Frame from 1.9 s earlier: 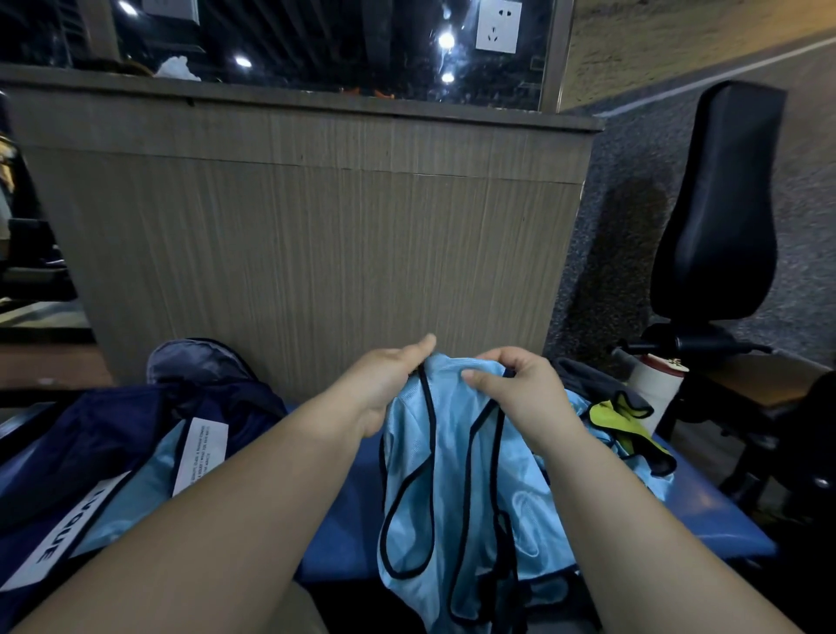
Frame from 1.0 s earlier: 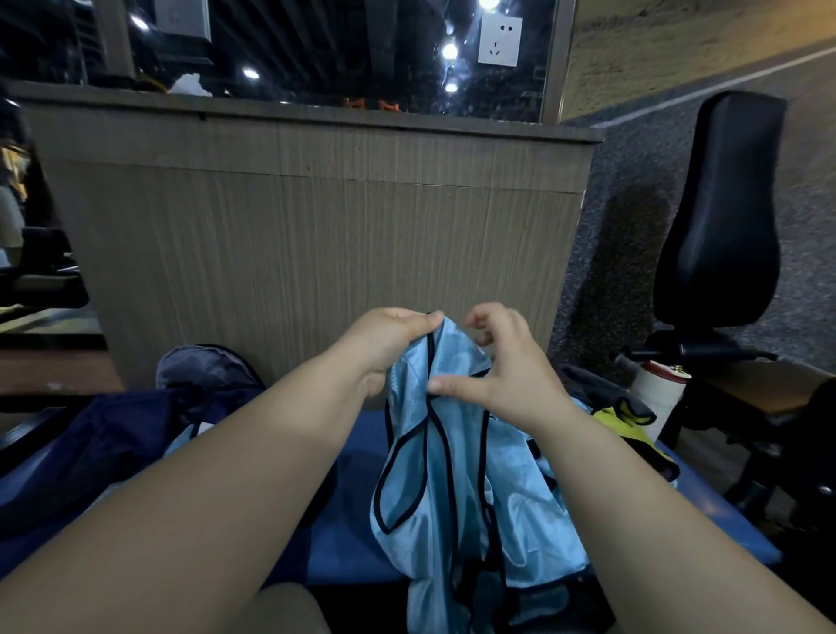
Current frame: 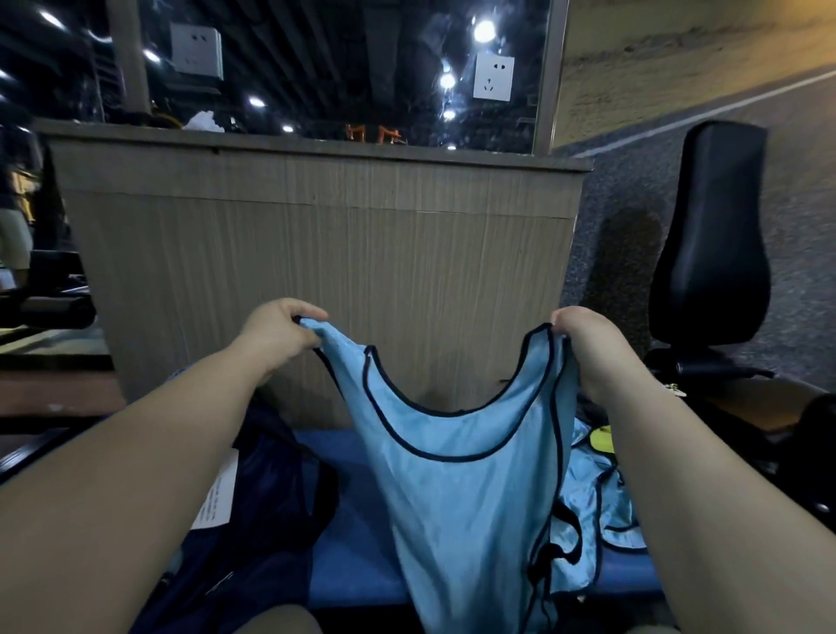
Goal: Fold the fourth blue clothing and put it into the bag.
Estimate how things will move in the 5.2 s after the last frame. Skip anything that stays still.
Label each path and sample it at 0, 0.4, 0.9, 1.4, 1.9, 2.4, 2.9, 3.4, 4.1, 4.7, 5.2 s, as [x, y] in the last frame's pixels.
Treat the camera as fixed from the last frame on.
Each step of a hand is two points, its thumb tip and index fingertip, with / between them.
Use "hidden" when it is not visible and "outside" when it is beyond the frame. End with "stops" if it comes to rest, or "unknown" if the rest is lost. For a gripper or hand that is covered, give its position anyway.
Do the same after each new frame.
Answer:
light blue sports vest with black trim: [468, 523] [395, 474] [395, 459] [469, 461] [481, 477] [474, 509] [462, 526] [423, 492] [461, 488] [456, 492] [442, 488]
left hand: [319, 340]/[325, 317] [230, 243]/[247, 230] [225, 156]/[244, 175] [297, 192]/[293, 207] [353, 233]/[345, 232] [464, 293]/[453, 301] [398, 307]/[410, 316] [342, 217]/[324, 248] [336, 219]/[333, 252] [465, 270]/[475, 273] [458, 271]/[477, 272]
right hand: [545, 326]/[548, 328] [524, 312]/[553, 287] [567, 269]/[569, 273] [696, 229]/[668, 220] [658, 234]/[676, 244] [453, 284]/[458, 292] [450, 311]/[459, 302] [597, 323]/[588, 299] [624, 252]/[634, 274] [492, 259]/[491, 244] [469, 260]/[472, 233]

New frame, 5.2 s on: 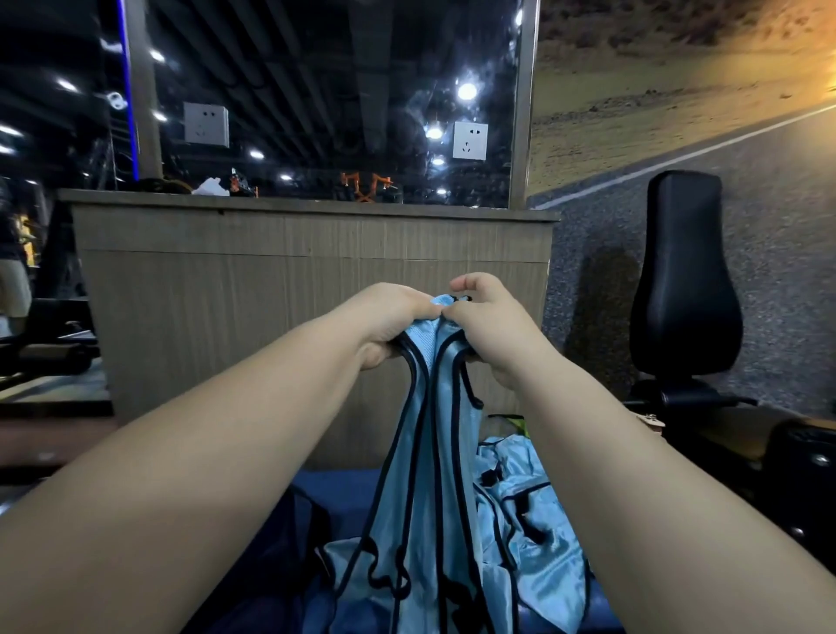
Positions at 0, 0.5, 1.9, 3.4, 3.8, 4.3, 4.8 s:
light blue sports vest with black trim: [425, 516] [428, 505] [521, 439] [505, 443] [507, 445] [456, 434] [423, 430]
left hand: [435, 318]/[451, 318] [441, 278]/[453, 297] [458, 463]/[474, 423] [442, 439]/[440, 381] [466, 447]/[474, 469] [388, 418]/[389, 406] [343, 389]/[366, 357]
right hand: [444, 308]/[446, 285] [418, 315]/[429, 292] [525, 199]/[532, 205] [510, 210]/[514, 219] [509, 215]/[514, 222] [545, 223]/[550, 229] [544, 242]/[546, 244]

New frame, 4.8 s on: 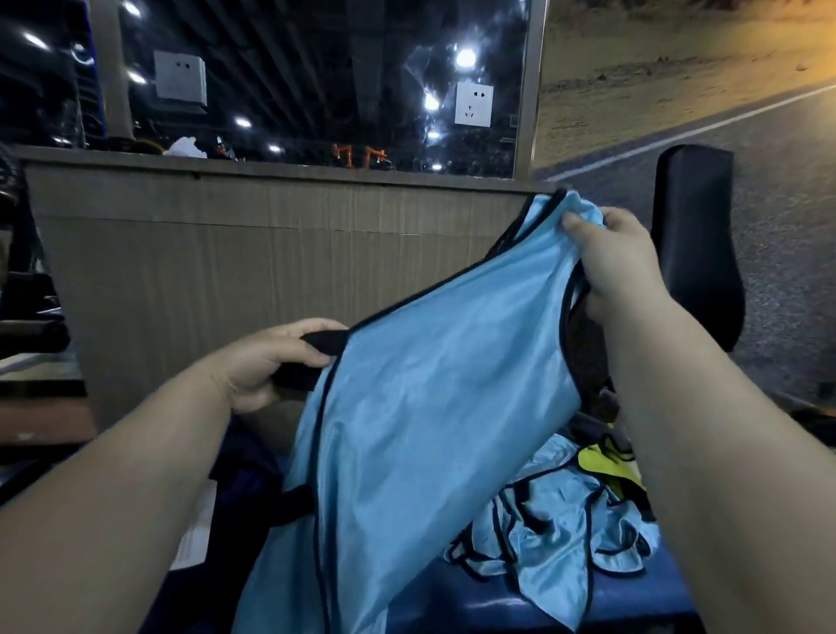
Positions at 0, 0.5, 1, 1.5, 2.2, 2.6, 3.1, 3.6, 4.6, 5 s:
light blue sports vest with black trim: [425, 425] [466, 526] [471, 539] [451, 538] [447, 551] [440, 540] [447, 541] [452, 538] [394, 515] [395, 516]
left hand: [334, 379]/[360, 342] [412, 478]/[421, 475] [423, 478]/[425, 463] [371, 524]/[360, 504] [342, 574]/[324, 559] [341, 536]/[326, 550] [354, 554]/[357, 511] [381, 543]/[367, 516] [354, 506]/[359, 492] [291, 508]/[268, 472]
right hand: [565, 213]/[567, 215] [563, 403]/[569, 414] [547, 410]/[562, 417] [430, 544]/[401, 544] [404, 562]/[400, 554] [351, 550]/[371, 533] [348, 548]/[349, 513] [361, 516]/[383, 513] [374, 554]/[376, 489] [395, 556]/[398, 504]

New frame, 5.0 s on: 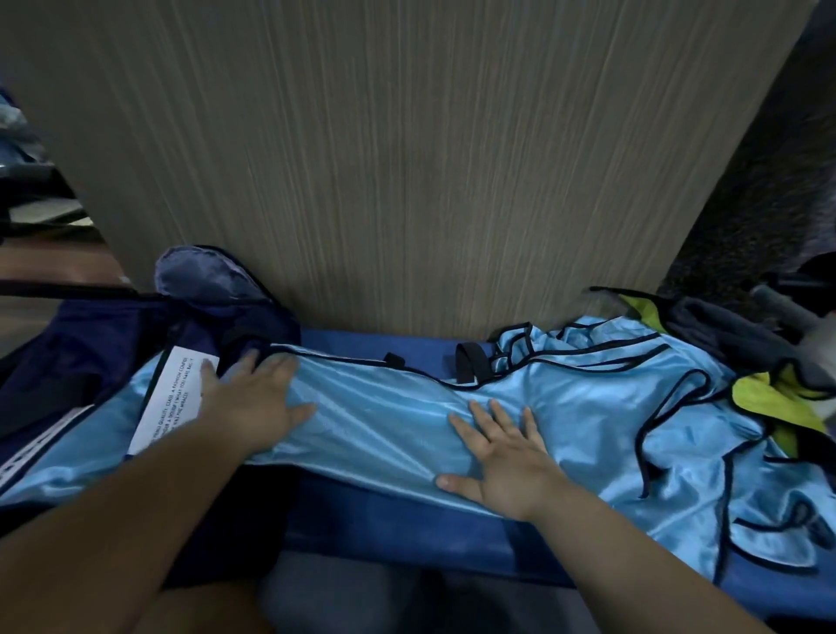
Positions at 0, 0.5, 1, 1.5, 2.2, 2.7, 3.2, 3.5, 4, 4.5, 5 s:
light blue sports vest with black trim: [444, 425] [447, 438] [451, 435] [440, 435] [449, 440] [440, 434] [458, 425] [479, 436] [483, 445] [453, 450] [455, 446]
left hand: [317, 397]/[293, 351] [444, 483]/[443, 421] [525, 498]/[510, 440] [519, 509]/[503, 454] [559, 367]/[550, 360] [547, 361]/[529, 331] [613, 415]/[589, 358] [653, 506]/[632, 388] [578, 349]/[592, 368] [456, 352]/[483, 398] [532, 397]/[510, 370]
right hand: [439, 479]/[451, 408] [589, 365]/[614, 338] [673, 372]/[697, 369] [677, 367]/[700, 361] [688, 333]/[676, 340] [665, 342]/[689, 339] [694, 314]/[691, 328] [764, 338]/[755, 346] [690, 302]/[681, 297] [566, 381]/[567, 372] [514, 413]/[487, 371]

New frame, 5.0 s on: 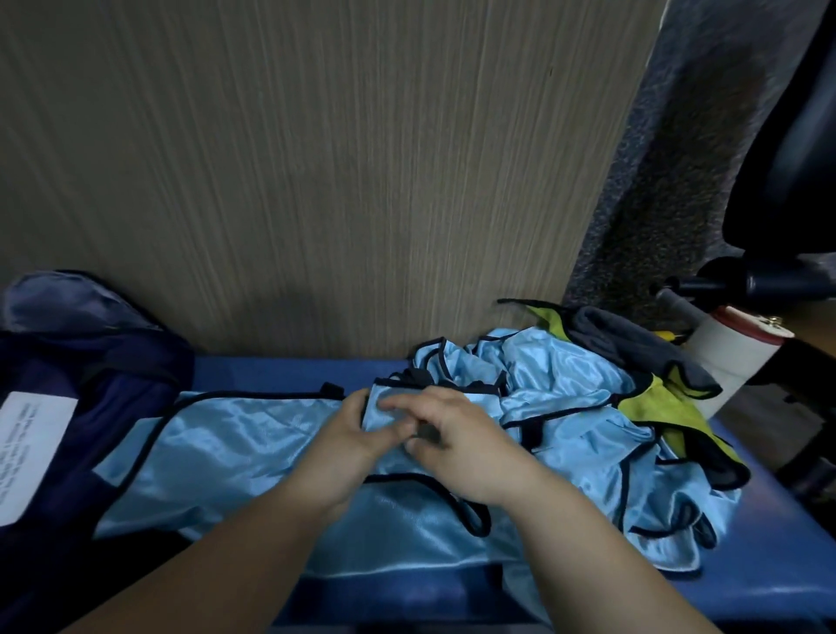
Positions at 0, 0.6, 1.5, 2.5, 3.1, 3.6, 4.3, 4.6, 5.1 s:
light blue sports vest with black trim: [340, 484] [342, 476] [341, 480] [355, 487] [353, 489] [448, 475] [430, 490] [411, 490] [325, 524]
left hand: [423, 422]/[405, 393] [350, 407]/[340, 388] [470, 373]/[467, 377] [379, 397]/[374, 397] [421, 502]/[411, 438] [436, 477]/[433, 424] [257, 507]/[274, 466] [297, 496]/[295, 439] [234, 409]/[256, 409]
right hand: [404, 441]/[376, 397] [465, 439]/[478, 425] [463, 495]/[483, 433] [509, 553]/[483, 465] [471, 427]/[465, 426] [536, 362]/[519, 360] [564, 404]/[556, 398] [477, 370]/[465, 371] [207, 561]/[231, 470]

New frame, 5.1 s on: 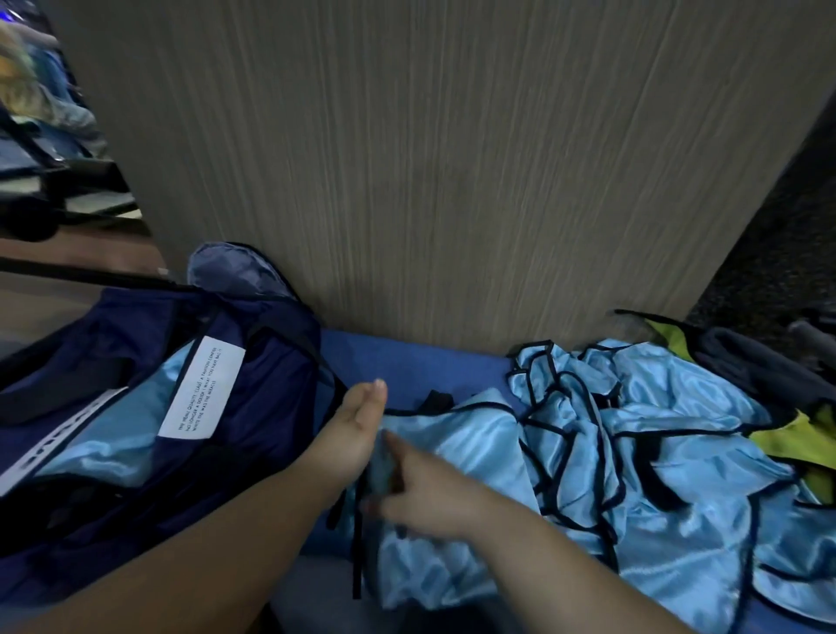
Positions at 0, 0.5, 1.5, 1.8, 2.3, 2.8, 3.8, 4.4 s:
light blue sports vest with black trim: [451, 490] [458, 509] [439, 501] [437, 510] [476, 491] [477, 304] [448, 448] [435, 456]
left hand: [387, 375]/[389, 379] [442, 443]/[439, 392] [465, 525]/[469, 436] [444, 445]/[429, 388] [441, 449]/[435, 429] [425, 317]/[429, 305] [406, 472]/[412, 450] [408, 513]/[424, 499]
right hand: [357, 499]/[369, 428] [503, 433]/[495, 421] [489, 381]/[501, 404] [462, 443]/[465, 417] [498, 409]/[501, 380] [532, 371]/[518, 343] [502, 464]/[532, 477] [440, 493]/[424, 441]

